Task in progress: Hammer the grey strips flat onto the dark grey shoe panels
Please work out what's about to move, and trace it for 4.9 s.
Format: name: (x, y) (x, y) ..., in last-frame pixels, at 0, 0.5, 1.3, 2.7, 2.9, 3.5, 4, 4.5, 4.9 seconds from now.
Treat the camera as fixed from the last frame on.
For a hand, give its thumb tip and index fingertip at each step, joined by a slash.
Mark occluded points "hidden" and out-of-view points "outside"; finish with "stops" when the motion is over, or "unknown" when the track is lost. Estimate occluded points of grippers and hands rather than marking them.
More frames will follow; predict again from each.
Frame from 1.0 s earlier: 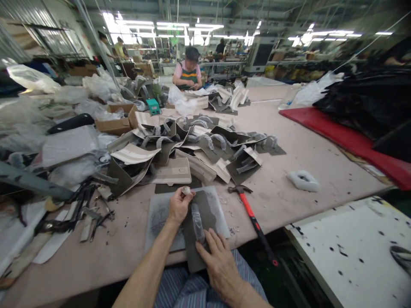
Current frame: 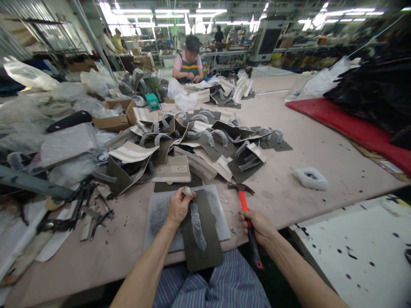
claw hammer with red and black handle: (247, 218) (226, 192) (237, 204) (242, 212) (243, 213) (228, 199) (209, 207) (242, 209) (247, 217)
metal punch: (187, 192) (191, 195) (192, 199) (180, 197) (180, 197) (187, 201) (186, 202) (186, 202) (178, 200)
left hand: (192, 193)/(191, 192) (195, 200)/(197, 197) (194, 202)/(196, 197) (185, 198)/(184, 196) (186, 199)/(186, 196) (189, 205)/(192, 200) (188, 205)/(191, 201) (189, 206)/(190, 202) (183, 201)/(182, 201)
right hand: (240, 214)/(243, 216) (224, 199)/(227, 208) (239, 207)/(241, 217) (219, 210)/(222, 203) (243, 213)/(248, 209) (225, 208)/(226, 217) (220, 206)/(223, 213) (241, 211)/(242, 212) (192, 233)/(192, 219)

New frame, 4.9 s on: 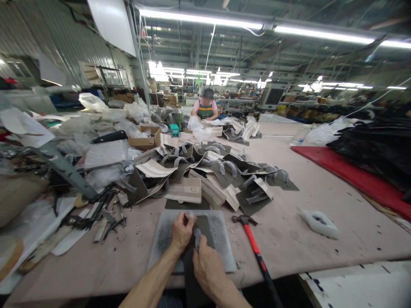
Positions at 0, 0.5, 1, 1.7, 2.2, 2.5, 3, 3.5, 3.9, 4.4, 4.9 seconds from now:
claw hammer with red and black handle: (254, 247) (254, 247) (254, 247) (254, 247) (254, 247) (254, 247) (256, 245) (226, 219) (225, 222) (236, 224) (257, 249)
metal punch: (189, 216) (183, 217) (183, 213) (163, 216) (193, 209) (194, 211) (198, 211) (200, 216) (199, 219) (199, 215) (199, 215)
dark grey panel with grey strip: (198, 252) (102, 244) hidden hidden hidden hidden hidden hidden hidden hidden hidden
dark grey panel with grey strip: (184, 190) (184, 190) (190, 208) (202, 245) (202, 251) (203, 254) stops
left hand: (193, 218)/(192, 218) (185, 214)/(189, 219) (188, 214)/(187, 213) (174, 215)/(170, 214) (200, 211)/(197, 208) (201, 213)/(198, 211) (204, 214)/(202, 212) (203, 219)/(203, 218) (203, 220)/(204, 217) (202, 220)/(203, 215) (203, 219)/(203, 213)
right hand: (199, 252)/(199, 239) (170, 222)/(168, 215) unknown

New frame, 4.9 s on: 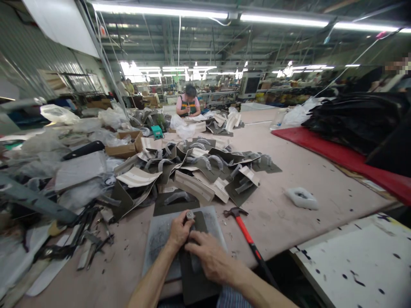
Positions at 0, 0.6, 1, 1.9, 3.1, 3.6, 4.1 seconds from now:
claw hammer with red and black handle: (247, 235) (247, 235) (247, 235) (227, 215) (234, 227) stops
metal punch: (189, 216) (173, 203) (181, 216) (189, 220) (188, 219) (177, 222) (166, 225)
dark grey panel with grey strip: (198, 256) (197, 252) (197, 259) (199, 258) (199, 258) (188, 223) hidden
left hand: (193, 220)/(193, 214) (180, 204)/(175, 200) (187, 216)/(184, 214) (192, 224)/(193, 219) (192, 224)/(192, 216) unknown
right hand: (203, 254)/(192, 244) (195, 233)/(196, 227) (195, 241)/(194, 230) (226, 222)/(226, 230) unknown

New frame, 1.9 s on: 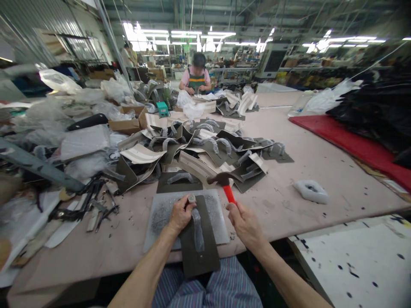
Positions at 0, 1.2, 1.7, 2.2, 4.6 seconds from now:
claw hammer with red and black handle: (232, 200) (241, 214) (241, 214) (241, 214) (235, 228)
metal punch: (191, 200) (190, 200) (179, 201) (168, 203) (184, 200)
dark grey panel with grey strip: (198, 235) (198, 235) (190, 203) hidden hidden
dark grey panel with grey strip: (180, 181) (180, 181) (180, 181) (176, 182) (193, 237)

